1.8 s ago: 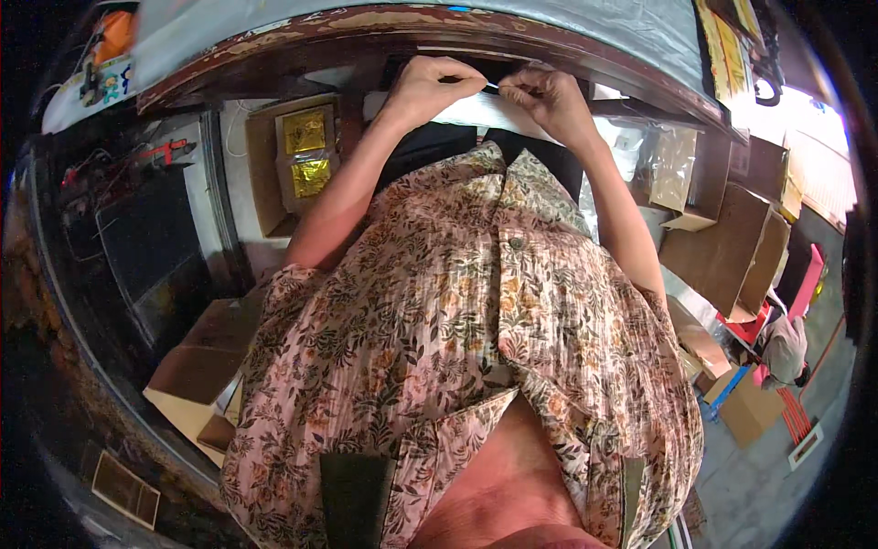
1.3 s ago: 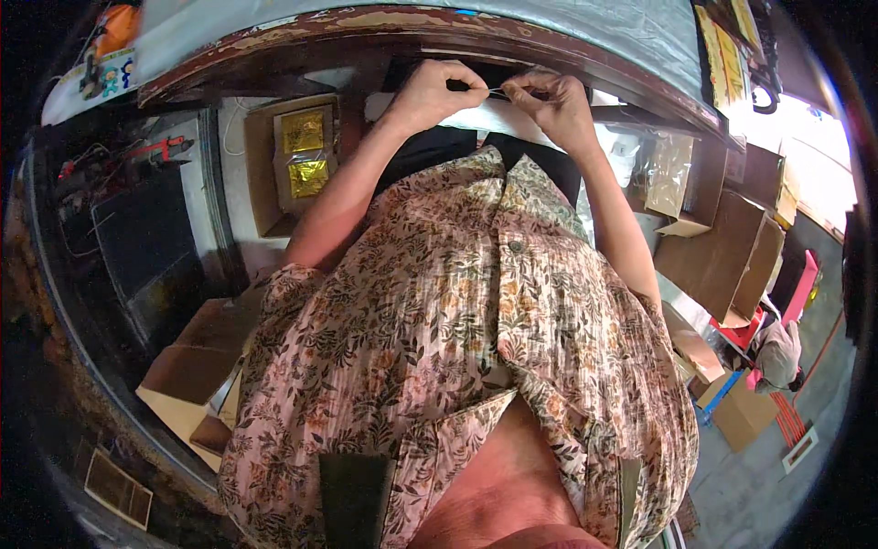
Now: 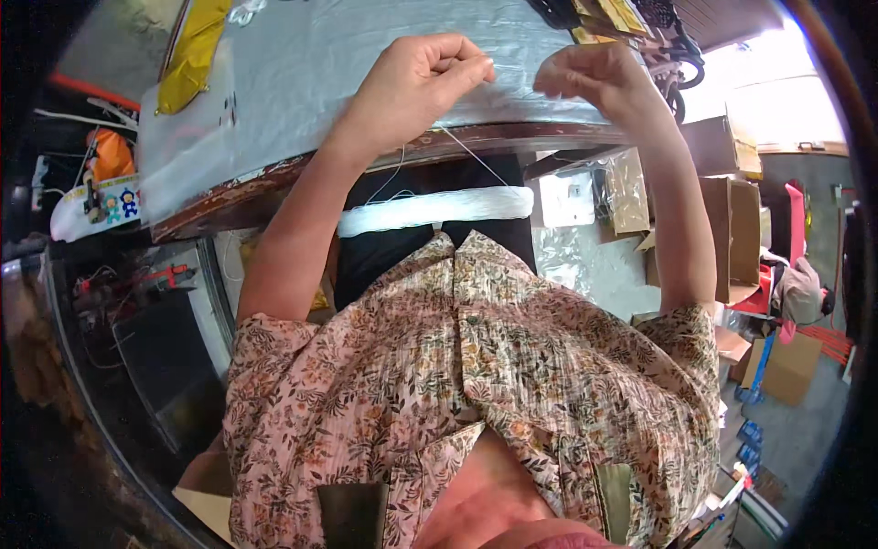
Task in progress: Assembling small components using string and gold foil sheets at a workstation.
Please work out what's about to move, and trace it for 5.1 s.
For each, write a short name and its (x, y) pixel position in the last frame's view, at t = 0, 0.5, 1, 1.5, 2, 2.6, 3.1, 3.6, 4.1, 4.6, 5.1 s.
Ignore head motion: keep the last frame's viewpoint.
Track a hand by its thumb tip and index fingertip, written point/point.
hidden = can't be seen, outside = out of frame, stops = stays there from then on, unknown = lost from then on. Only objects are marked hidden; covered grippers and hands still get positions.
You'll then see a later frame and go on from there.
white string: (460, 140) (522, 66) (521, 70) (568, 66) (572, 120) (625, 69) (571, 51) (576, 61) (559, 98) (566, 8) outside
left hand: (488, 67)/(488, 78) (521, 61)/(512, 68) (515, 66)/(507, 68) (563, 108)/(567, 129) (558, 112)/(556, 139) (598, 116)/(575, 159) (558, 55)/(544, 113) (555, 48)/(549, 94) (541, 36)/(540, 79) (537, 19)/(538, 66) (512, 33)/(517, 69)
right hand: (555, 68)/(542, 67) (538, 76)/(525, 76) (541, 79)/(523, 93) (616, 29)/(577, 27) (655, 111)/(622, 130) (694, 106)/outside (669, 101)/(649, 43) (679, 127)/(628, 50) (616, 121)/(574, 65) (595, 68)/(551, 3) (582, 38)/outside

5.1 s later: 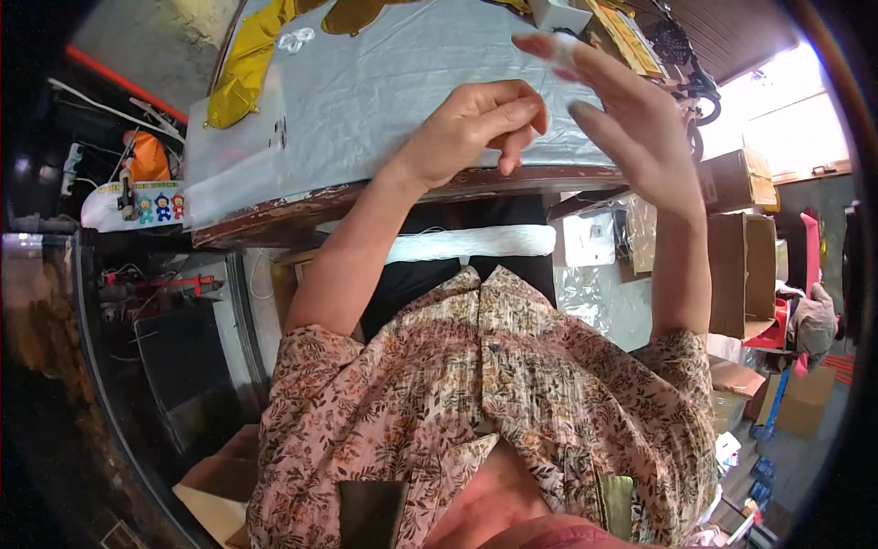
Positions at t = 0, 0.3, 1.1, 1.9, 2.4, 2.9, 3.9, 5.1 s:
white string: (564, 51) (533, 115) (507, 119) (471, 291) (347, 95) (373, 13) (324, 77) (300, 12)
left hand: (532, 106)/(536, 134) (523, 113)/(512, 140) (489, 137)/(511, 122) (442, 304)/(435, 291) (313, 65)/(323, 59) (277, 34)/(270, 30) (315, 80)/(313, 71) (300, 15)/(293, 19)
right hand: (583, 112)/(549, 54) (538, 136)/(532, 121) (516, 127)/(501, 143) (492, 316)/(458, 297) (348, 95)/(341, 102) (379, 24)/(363, 21) (331, 70)/(329, 78) (503, 42)/(492, 42)

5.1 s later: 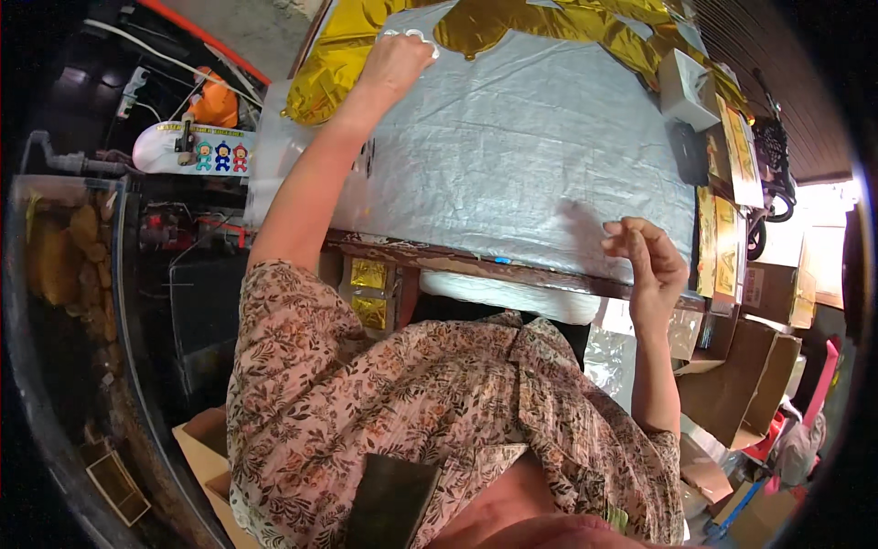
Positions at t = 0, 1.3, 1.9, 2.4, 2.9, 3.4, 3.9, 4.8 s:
white string: hidden (481, 326) (480, 323) (499, 337) (492, 348) (492, 320) (473, 336) (533, 414)
left hand: (430, 58)/(420, 57) (475, 324)/(476, 316) (471, 322)/(473, 324) (474, 330)/(477, 322) (475, 346)/(479, 337) (460, 324)/(468, 316) (456, 333)/(460, 325) (527, 393)/(542, 406)
right hand: (636, 234)/(626, 220) (561, 366)/(564, 350) (557, 365)/(559, 349) (538, 357)/(536, 345) (509, 355)/(509, 347) (525, 347)/(518, 336) (495, 347)/(490, 331) (542, 419)/(537, 415)

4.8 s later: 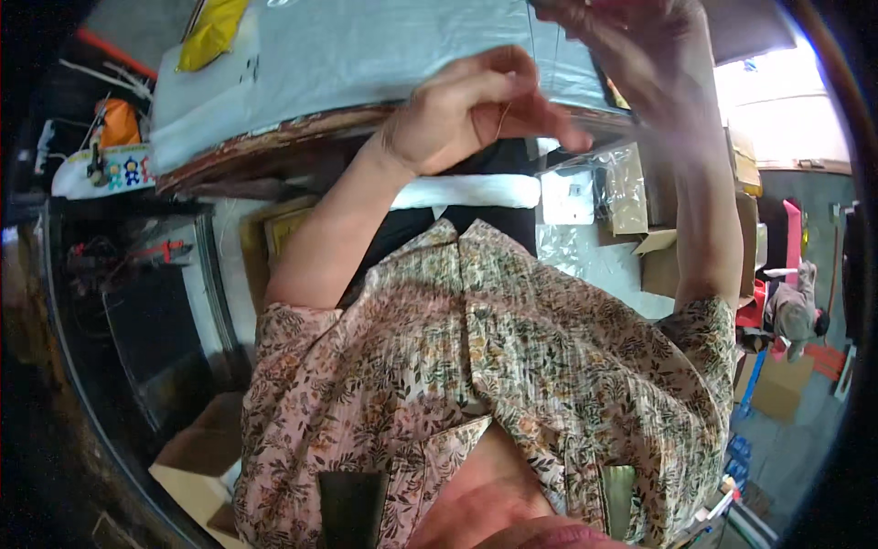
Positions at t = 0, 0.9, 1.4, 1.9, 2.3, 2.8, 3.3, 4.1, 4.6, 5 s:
white string: (532, 62) (616, 71) (618, 87) (641, 80) (643, 94) (648, 88) (649, 83) (700, 24) (721, 48) outside
left hand: (510, 69)/(541, 83) (616, 75)/(597, 86) (623, 78)/(597, 76) (630, 98)/(625, 117) (635, 81)/(630, 104) (641, 84)/(624, 105) (644, 52)/(623, 84) (671, 52)/(658, 83) (665, 29)/(659, 64) (670, 33)/(668, 67)
right hand: outside (648, 84)/(625, 69) (633, 94)/(613, 96) (653, 72)/(639, 54) (663, 106)/(640, 108) (674, 109)/(657, 98) (725, 140)/(703, 100) (716, 68)/(695, 32) (727, 102)/(704, 37) (712, 72)/(693, 15)

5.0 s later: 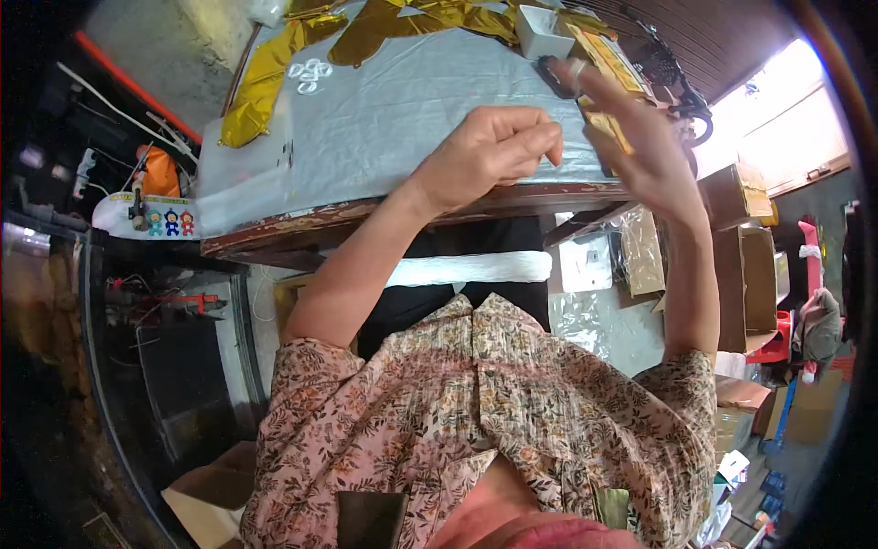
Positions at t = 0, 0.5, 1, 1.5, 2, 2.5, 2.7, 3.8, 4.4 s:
white string: (573, 74) (544, 97) (505, 96) (494, 154) (434, 180) (367, 210) (354, 178) hidden hidden
left hand: (548, 129)/(556, 159) (511, 100)/(523, 127) (523, 115)/(526, 144) (505, 156)/(504, 174) (485, 176)/(490, 150) (458, 220)/(451, 202) (436, 211)/(424, 201) (319, 48)/(317, 46) (431, 258)/(433, 252)
right hand: (594, 146)/(575, 93) (577, 155)/(546, 91) (542, 129)/(525, 82) (510, 158)/(502, 164) (495, 168)/(489, 174) (474, 218)/(471, 211) (451, 201)/(447, 198) (513, 118)/(504, 107) (537, 269)/(536, 249)

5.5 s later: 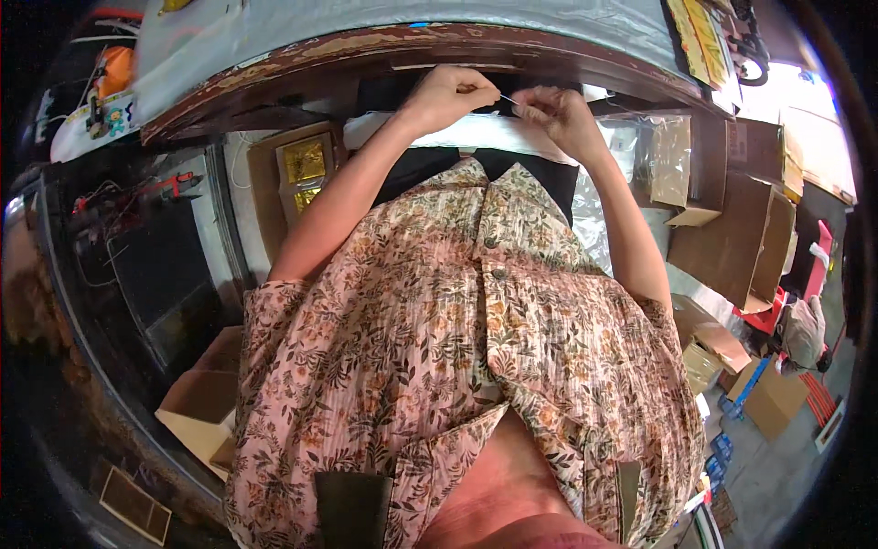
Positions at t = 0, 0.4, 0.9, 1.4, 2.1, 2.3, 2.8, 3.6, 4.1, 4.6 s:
white string: (509, 99) (567, 65) (624, 37) (623, 32) (643, 42) (647, 83) (695, 80) hidden outside hidden
left hand: (494, 97)/(493, 97) (542, 93)/(562, 78) (604, 32)/(592, 39) (624, 28)/(606, 28) (639, 59)/(620, 86) (634, 76)/(609, 105) (677, 35)/(632, 82) outside/(702, 41) unknown
right hand: (528, 106)/(525, 97) (586, 83)/(588, 73) (660, 46)/(646, 51) (637, 54)/(631, 28) (668, 68)/(652, 35) (692, 125)/(659, 112) (762, 167)/(733, 119) unknown

